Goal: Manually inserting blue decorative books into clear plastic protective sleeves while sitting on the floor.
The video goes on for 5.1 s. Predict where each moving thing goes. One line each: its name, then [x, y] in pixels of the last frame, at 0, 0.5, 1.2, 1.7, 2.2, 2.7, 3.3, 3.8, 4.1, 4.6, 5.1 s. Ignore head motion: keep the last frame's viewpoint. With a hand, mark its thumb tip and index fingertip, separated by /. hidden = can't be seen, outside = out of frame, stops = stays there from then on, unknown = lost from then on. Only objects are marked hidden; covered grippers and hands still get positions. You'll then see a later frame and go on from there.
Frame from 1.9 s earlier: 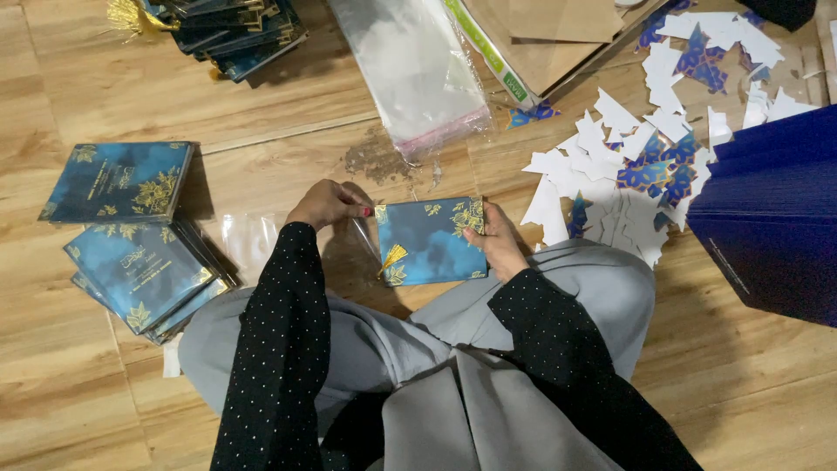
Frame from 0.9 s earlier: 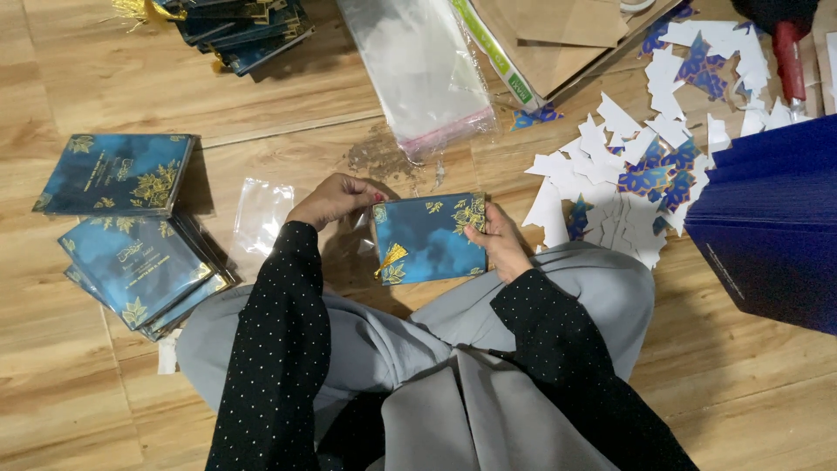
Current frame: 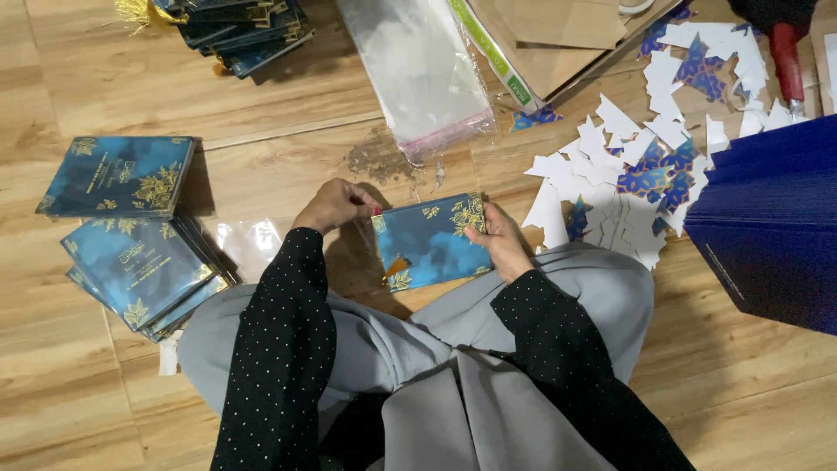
blue book with gold floral cover: [432, 242] [432, 239] [468, 185] [447, 227] [463, 220] [443, 251] [445, 243] [444, 245] [441, 249] [445, 229] [449, 222]
clear plastic sleeve: [279, 246] [270, 244] [292, 228] [295, 206] [315, 204] [315, 199] [315, 196] [303, 203] [302, 210] [313, 213] [314, 221]
left hand: [377, 214]/[378, 208] [372, 194]/[375, 196] [387, 223]/[356, 212] [382, 231]/[372, 227] [388, 247]/[382, 236] [371, 246]/[377, 221] [383, 230]/[383, 225] [376, 232]/[373, 223] [368, 230]/[368, 226] [381, 229]/[382, 220] [384, 231]/[382, 218]
right hand: [464, 227]/[469, 203] [464, 224]/[468, 202] [492, 195]/[508, 215] [490, 213]/[490, 208] [495, 213]/[499, 209] [478, 228]/[482, 221] [486, 222]/[488, 218] [481, 222]/[483, 217] [475, 224]/[478, 217] [482, 212]/[484, 207] [487, 206]/[491, 197]

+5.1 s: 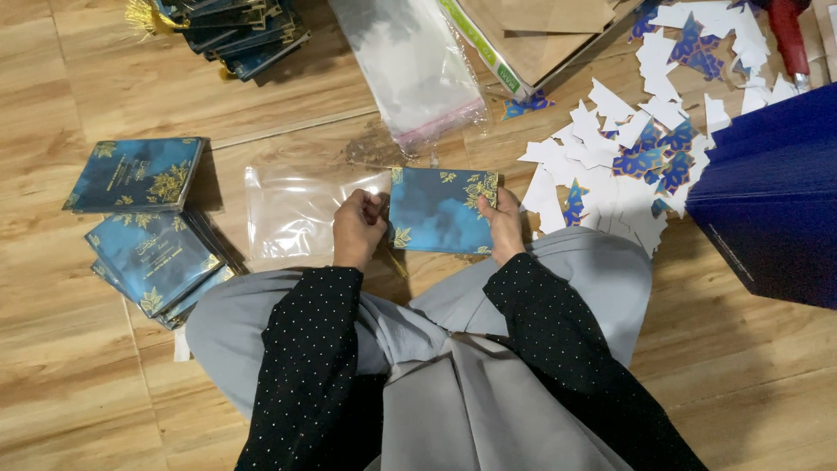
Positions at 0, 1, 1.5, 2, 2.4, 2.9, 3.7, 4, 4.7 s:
blue book with gold floral cover: [443, 211] [440, 210] [435, 209] [429, 216] [425, 216] [421, 216] [414, 228] stops
clear plastic sleeve: [311, 212] [299, 224] [297, 216] [298, 214] [292, 209] [292, 201] [274, 224] [272, 224] [270, 215]
left hand: [380, 220]/[377, 208] [371, 218]/[368, 202] [376, 215]/[370, 200] [377, 211]/[371, 195] [368, 200]/[358, 182] [366, 187]/[364, 183] [336, 185]/[340, 176] [346, 196]/[345, 193] [355, 193]/[359, 191]
right hand: [479, 193]/[484, 185] [474, 199]/[479, 191] [468, 200]/[474, 191] [460, 201]/[464, 194] [450, 204]/[455, 199] [446, 208]/[452, 204] [442, 216]/[450, 215] [447, 219]/[454, 218] [447, 218]/[450, 211]

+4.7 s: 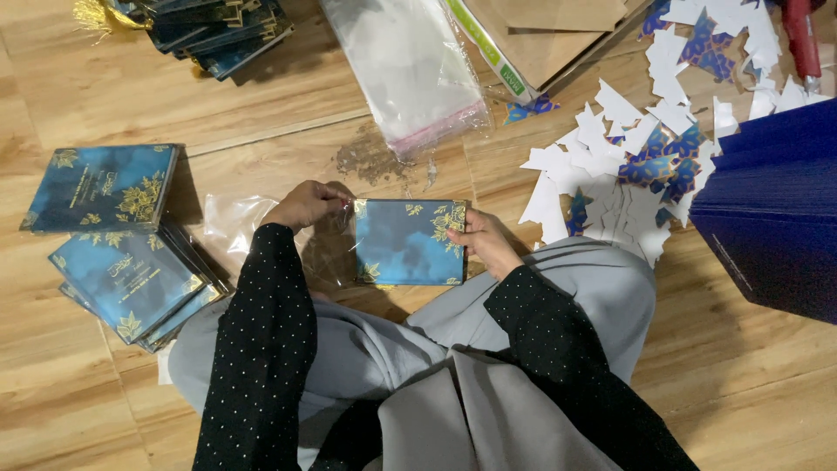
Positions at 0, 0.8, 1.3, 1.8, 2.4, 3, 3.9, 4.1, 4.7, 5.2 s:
blue book with gold floral cover: [411, 242] [411, 239] [412, 241] [410, 242] [412, 246] [423, 203] [455, 346] [455, 351] [407, 262] [412, 141]
clear plastic sleeve: [255, 233] [256, 226] [260, 228] [259, 230] [266, 236] [316, 200] [420, 231] [424, 242] [389, 202] [414, 223]
left hand: [347, 206]/[351, 202] [353, 198]/[362, 197] [350, 191]/[357, 190] [361, 206]/[370, 189] [370, 204]/[383, 186] [336, 191]/[315, 211] [417, 307]/[415, 318] [428, 324]/[427, 334] [367, 222]/[355, 217] [365, 247]/[356, 195]
right hand: [445, 232]/[448, 223] [448, 230]/[452, 224] [449, 230]/[450, 222] [453, 232]/[454, 225] [446, 232]/[444, 219] [459, 223]/[462, 217] [473, 288]/[473, 286] [474, 300]/[474, 302] [469, 248]/[473, 194] [443, 197]/[443, 200]

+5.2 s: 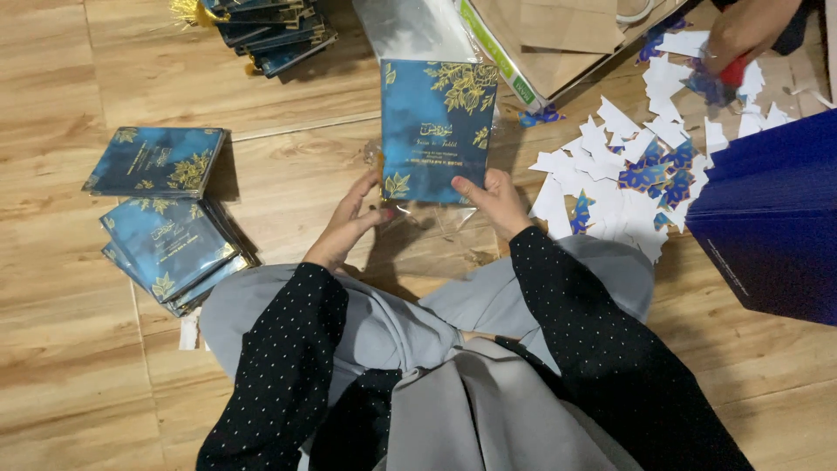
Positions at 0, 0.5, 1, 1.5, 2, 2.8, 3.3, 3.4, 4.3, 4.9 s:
blue book with gold floral cover: [437, 132] [446, 133] [430, 135] [428, 142] [415, 133] [438, 161] [399, 232] [413, 220] [456, 176] [458, 167]
clear plastic sleeve: [434, 203] [445, 212] [435, 213] [441, 221] [440, 210] [438, 205] [417, 201] [417, 198] [453, 159] [458, 151]
left hand: [391, 216]/[385, 173] [410, 197]/[405, 170] [400, 187]/[394, 163] [396, 181]/[388, 158] [399, 188]/[394, 160] [361, 170]/[382, 133] [380, 171]/[423, 183] [374, 179]/[389, 181] [419, 189]/[418, 182] [427, 186]/[419, 182]
right hand: [461, 184]/[461, 188] [458, 170]/[462, 162] [457, 148]/[454, 144] [495, 150]/[477, 132] [496, 161]/[478, 158] [546, 160]/[516, 115] [429, 241]/[426, 228] [439, 233]/[444, 209] [476, 184]/[482, 175] [475, 179]/[486, 158]

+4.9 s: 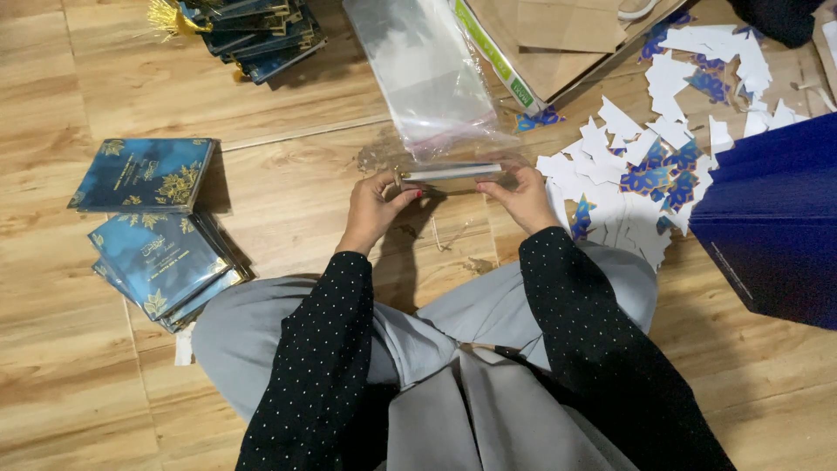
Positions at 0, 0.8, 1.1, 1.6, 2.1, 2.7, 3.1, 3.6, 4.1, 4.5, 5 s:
blue book with gold floral cover: [451, 174] [440, 165] [407, 134] [399, 170] [423, 172] [426, 172] [421, 209] [426, 202] [427, 225] [431, 236] [425, 231]
clear plastic sleeve: [451, 157] [438, 141] [385, 120] [399, 171] [420, 165] [429, 160] [421, 196] [427, 197] [430, 211] stops
left hand: [420, 194]/[412, 190] [422, 194]/[415, 188] [408, 173]/[401, 168] [410, 199]/[410, 207] [439, 232]/[441, 227] [400, 166]/[387, 152] [397, 182]/[390, 178] [398, 205]/[394, 205] [390, 188]/[389, 192] [367, 172]/[360, 172] [383, 162]/[375, 152]
right hand: [469, 186]/[480, 164] [469, 185]/[479, 168] [458, 181]/[456, 181] [452, 172]/[456, 174] [435, 149]/[438, 152] [479, 172]/[468, 122] [459, 163]/[454, 157] [471, 179]/[467, 179] [494, 155]/[477, 160] [473, 157]/[474, 155] [432, 164]/[436, 157]

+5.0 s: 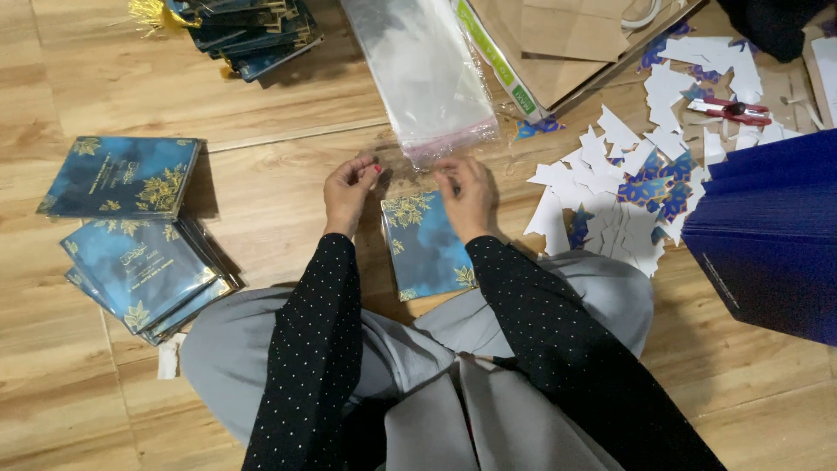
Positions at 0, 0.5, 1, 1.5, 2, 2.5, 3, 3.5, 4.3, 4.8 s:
blue book with gold floral cover: [429, 243] [429, 243] [429, 243] [429, 243] [429, 243] [429, 243] [429, 243] [424, 238] [427, 246] [312, 233]
clear plastic sleeve: [426, 224] [418, 231] [418, 230] [422, 223] [423, 222] [423, 227] [423, 219] [424, 235] [426, 243] [312, 233]
left hand: [383, 169]/[374, 158] [374, 168]/[378, 161] [377, 171]/[379, 161] [367, 164]/[368, 161] [376, 163]/[378, 154] [386, 194]/[382, 193] [382, 177]/[377, 169] [381, 237]/[390, 232] [422, 259]/[399, 243] [342, 226]/[310, 221]
right hand: [434, 174]/[439, 167] [373, 158]/[375, 157] [374, 155]/[385, 158] [484, 102]/[481, 91] [488, 145]/[513, 87] [443, 180]/[454, 166] [446, 166]/[448, 158] [460, 219]/[466, 218] [466, 238]/[464, 232] [333, 291]/[329, 258]

